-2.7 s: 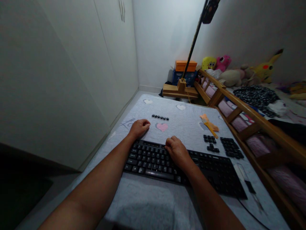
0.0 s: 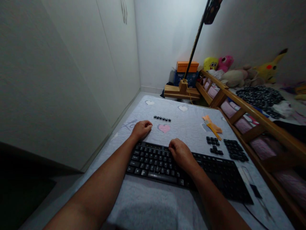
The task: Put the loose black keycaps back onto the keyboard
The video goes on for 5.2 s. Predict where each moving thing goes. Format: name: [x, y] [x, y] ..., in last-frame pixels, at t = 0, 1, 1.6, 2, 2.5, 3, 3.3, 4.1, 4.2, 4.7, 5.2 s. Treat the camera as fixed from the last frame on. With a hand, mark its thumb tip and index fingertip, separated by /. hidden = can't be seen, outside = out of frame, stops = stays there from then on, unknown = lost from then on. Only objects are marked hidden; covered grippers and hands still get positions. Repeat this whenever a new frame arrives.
black keycap: [170, 120] [170, 120] [170, 121] [171, 120] [171, 142] [166, 147] stops
right hand: [171, 149]/[169, 150] [172, 121]/[171, 118] [170, 121]/[169, 120] [172, 120]/[170, 121] [172, 142]/[171, 141] [168, 148]/[166, 149] [167, 149]/[165, 149] stops

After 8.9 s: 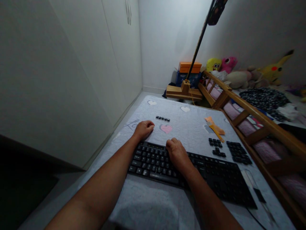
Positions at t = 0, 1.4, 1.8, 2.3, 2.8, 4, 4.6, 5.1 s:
black keycap: [169, 120] [169, 120] [169, 120] [169, 120] [168, 120] [163, 144] [161, 146] [160, 146]
right hand: [167, 146]/[166, 150] [169, 144]/[167, 147] [172, 130]/[170, 132] [171, 122]/[169, 120] [169, 121]/[168, 119] [166, 146]/[164, 147] [163, 148]/[161, 148] [163, 148]/[160, 148]

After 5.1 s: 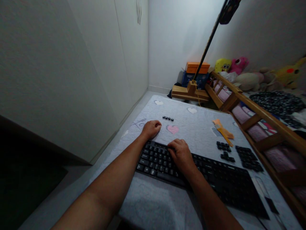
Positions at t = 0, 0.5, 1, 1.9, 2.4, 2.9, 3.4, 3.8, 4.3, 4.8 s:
right hand: [170, 149]/[167, 148] [171, 149]/[166, 147] [170, 148]/[168, 150] [169, 147]/[167, 149] [170, 146]/[168, 147] [169, 146]/[168, 148] [169, 146]/[168, 148] [169, 147]/[168, 149] [171, 146]/[168, 148] [179, 127]/[177, 128]

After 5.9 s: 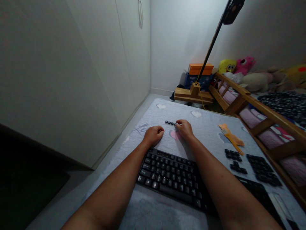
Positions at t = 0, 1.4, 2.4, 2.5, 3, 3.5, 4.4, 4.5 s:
black keycap: [175, 125] [166, 154] [167, 154] [167, 154] [167, 154] hidden hidden hidden
right hand: [177, 125]/[175, 123] [169, 155]/[166, 155] [170, 154]/[167, 156] [170, 154]/[167, 155] [170, 154]/[167, 156] [169, 152]/[167, 154] stops

